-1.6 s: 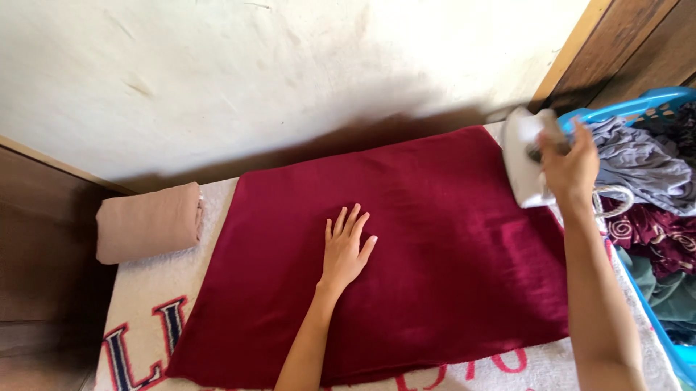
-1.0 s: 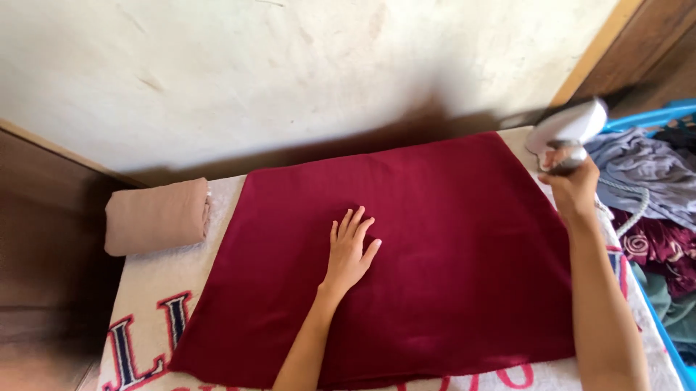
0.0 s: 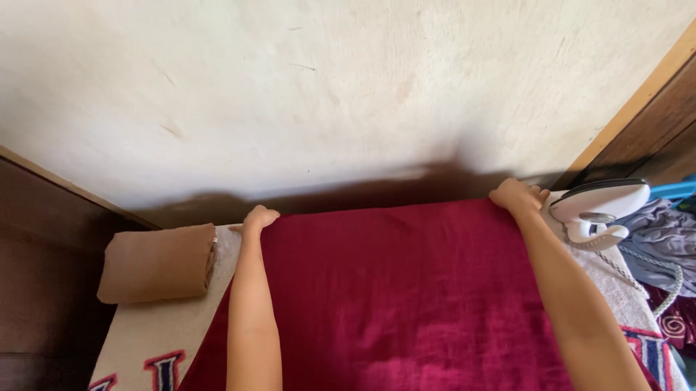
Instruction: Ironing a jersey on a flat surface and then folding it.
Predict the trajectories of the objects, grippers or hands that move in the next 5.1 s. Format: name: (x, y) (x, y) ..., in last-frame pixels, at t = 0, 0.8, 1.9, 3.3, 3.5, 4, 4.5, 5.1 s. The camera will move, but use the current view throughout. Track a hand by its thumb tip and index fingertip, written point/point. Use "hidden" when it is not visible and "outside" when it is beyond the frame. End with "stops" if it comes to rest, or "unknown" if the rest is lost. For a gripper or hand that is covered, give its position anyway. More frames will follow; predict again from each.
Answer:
maroon jersey with black and white sleeves: (400, 299) (423, 333) (388, 181) (416, 224) (418, 303) (417, 314) (427, 315) (426, 314)
left hand: (278, 212)/(267, 213) (245, 345)/(252, 341) (87, 94)/(91, 77) (121, 338)/(140, 332) outside outside outside (269, 229)/(263, 236)
right hand: (494, 192)/(506, 194) (589, 342)/(578, 328) outside unknown

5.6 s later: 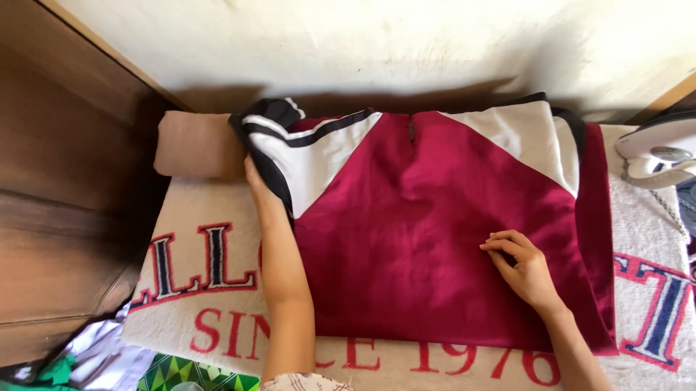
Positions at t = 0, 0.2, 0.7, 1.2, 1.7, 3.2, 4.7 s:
maroon jersey with black and white sleeves: (435, 226) (438, 228) (435, 226) (445, 234) (433, 232) (420, 223) (434, 232)
left hand: (242, 136)/(250, 116) (268, 130)/(279, 120) (196, 147)/(207, 132) (388, 195)/(389, 160) (324, 174)/(333, 166) (345, 155)/(331, 142) (375, 163)/(366, 147)
right hand: (491, 251)/(486, 244) (490, 252)/(485, 244) (488, 252)/(483, 244) (491, 250)/(486, 242) (463, 148)/(454, 128) (559, 108)/(562, 108) (495, 172)/(469, 153)

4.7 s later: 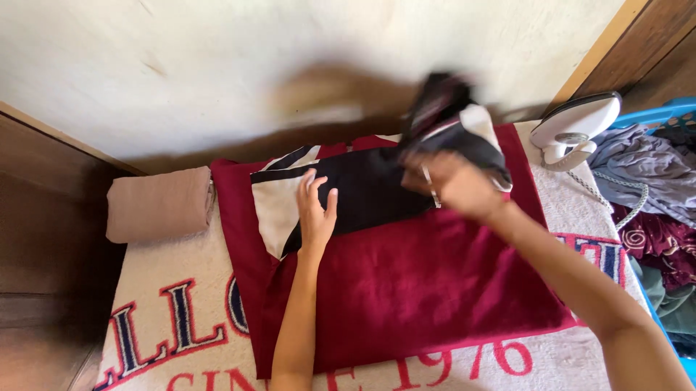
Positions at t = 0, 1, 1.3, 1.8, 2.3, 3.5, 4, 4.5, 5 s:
maroon jersey with black and white sleeves: (386, 250) (398, 243) (394, 245) (394, 245) (390, 248) (427, 227) (428, 222) (425, 228) (426, 187)
left hand: (333, 190)/(322, 176) (349, 181)/(341, 164) (374, 195)/(358, 174) (265, 281)/(239, 281) (280, 322)/(284, 303) (382, 106)/(368, 102) (323, 132)/(310, 127) (315, 139)/(315, 146) (268, 97)/(275, 99)
right hand: (442, 183)/(415, 169) (505, 198)/(492, 180) (464, 184)/(466, 158) (393, 245)/(385, 223) (295, 342)/(272, 305) (409, 301)/(409, 279) (378, 310)/(370, 289) (346, 333)/(353, 326) (481, 194)/(476, 179)

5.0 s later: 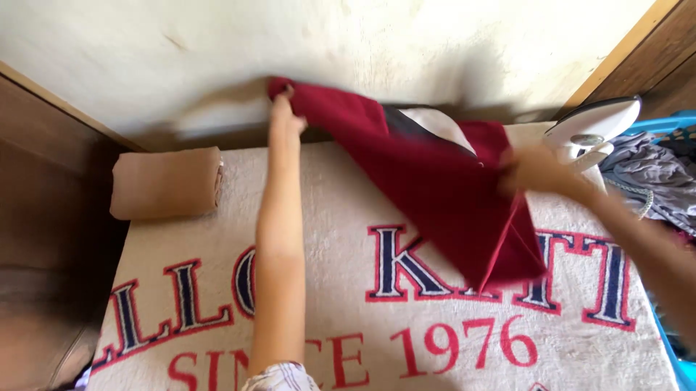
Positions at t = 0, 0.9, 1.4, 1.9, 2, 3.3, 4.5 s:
maroon jersey with black and white sleeves: (446, 179) (400, 229) (413, 236) (417, 236) (415, 237) (413, 231) (418, 224)
left hand: (290, 83)/(296, 86) (233, 296)/(233, 292) (287, 247)/(283, 236) (374, 243)/(374, 232) (373, 248)/(374, 238) (279, 203)/(274, 201) (310, 115)/(315, 109)
right hand: (506, 184)/(501, 170) (537, 307)/(505, 285) (501, 293)/(490, 278) (402, 227)/(387, 224) (403, 237)/(387, 236) (538, 272)/(531, 241) (515, 160)/(514, 149)

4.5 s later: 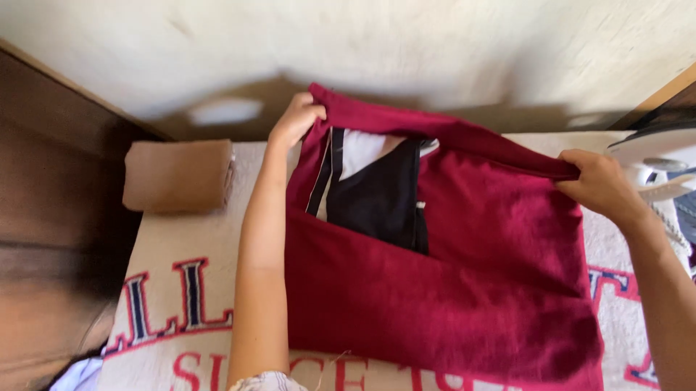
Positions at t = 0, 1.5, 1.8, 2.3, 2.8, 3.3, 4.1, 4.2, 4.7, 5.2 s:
maroon jersey with black and white sleeves: (435, 244) (432, 288) (430, 289) (434, 287) (437, 232) (435, 248) stops
left hand: (324, 114)/(330, 106) (268, 318)/(279, 315) (273, 268)/(276, 258) (315, 227)/(292, 213) (300, 186)/(302, 181) (350, 289)/(356, 236) (305, 281)/(340, 257) (295, 273)/(333, 251) (293, 283)/(331, 256) (300, 294)/(330, 261)
right hand: (561, 183)/(561, 168) (574, 319)/(571, 316) (596, 338)/(577, 326) (554, 278)/(580, 278) (579, 215)/(586, 192) (543, 266)/(539, 228) (584, 279)/(557, 251) (582, 281)/(557, 255) (577, 277)/(557, 258) (582, 280)/(565, 264)

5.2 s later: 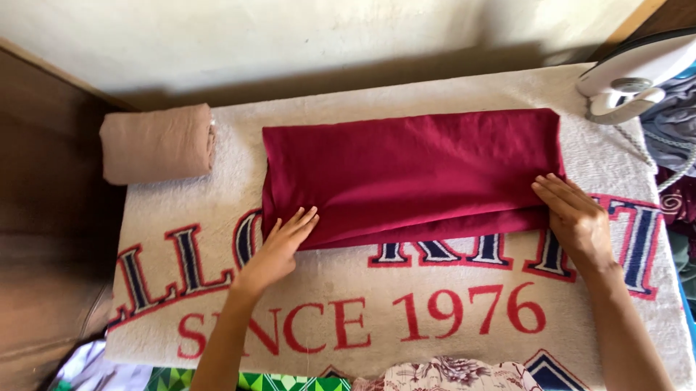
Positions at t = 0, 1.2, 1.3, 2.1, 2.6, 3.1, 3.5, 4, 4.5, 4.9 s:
maroon jersey with black and white sleeves: (413, 179) (413, 179) (417, 181) (360, 185) (354, 183) (345, 192) (347, 194) (351, 189) (361, 129) (417, 219)
left hand: (291, 251)/(316, 216) (383, 175)/(350, 143) (433, 188)/(408, 149) (341, 188)/(380, 182) (304, 174)/(342, 170) (336, 213)/(309, 177) (380, 254)/(388, 209) (332, 211)/(337, 189) (301, 145)/(310, 130) (366, 236)/(388, 228)
right hand: (551, 199)/(534, 186) (535, 169)/(579, 149) (541, 178)/(581, 163) (369, 201)/(372, 155) (335, 213)/(338, 168) (370, 177)/(362, 155) (439, 158)/(408, 133) (409, 168)/(403, 133) (424, 112)/(415, 87) (477, 218)/(462, 213)

